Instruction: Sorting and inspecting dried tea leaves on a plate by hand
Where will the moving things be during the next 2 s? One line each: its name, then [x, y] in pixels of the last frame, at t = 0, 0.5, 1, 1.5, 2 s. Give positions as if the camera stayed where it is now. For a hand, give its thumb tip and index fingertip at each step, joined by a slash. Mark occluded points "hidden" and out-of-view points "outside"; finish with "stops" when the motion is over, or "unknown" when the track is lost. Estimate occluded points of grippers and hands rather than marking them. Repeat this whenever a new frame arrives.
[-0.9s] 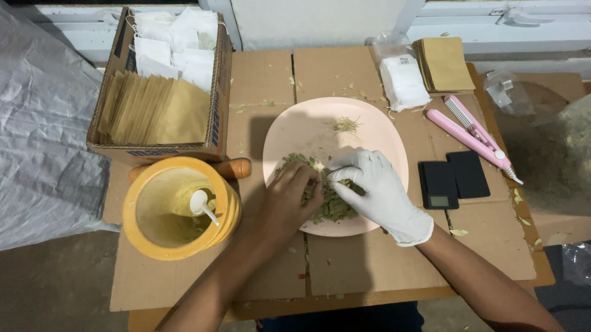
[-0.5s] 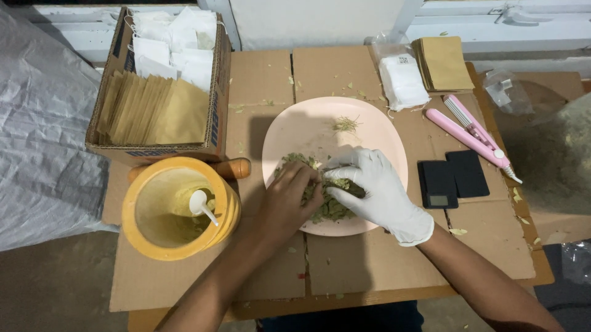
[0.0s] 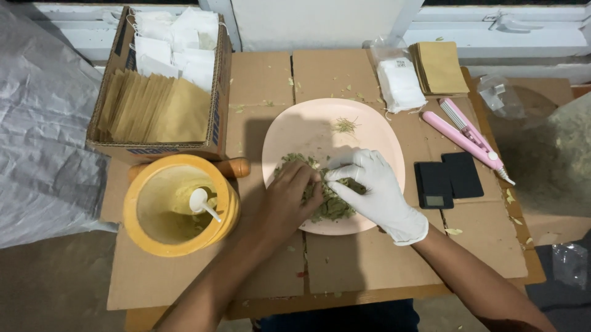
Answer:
small dried tea stem: [324, 175] [332, 147] [341, 125] hidden hidden
left hand: [315, 184]/[318, 184] [314, 180]/[312, 167] [307, 180]/[306, 168] [290, 174]/[295, 164] [280, 172]/[289, 171]
right hand: [327, 184]/[329, 177] [338, 151]/[340, 155] [345, 127]/[350, 124] [356, 129]/[360, 122] [323, 187]/[329, 181]

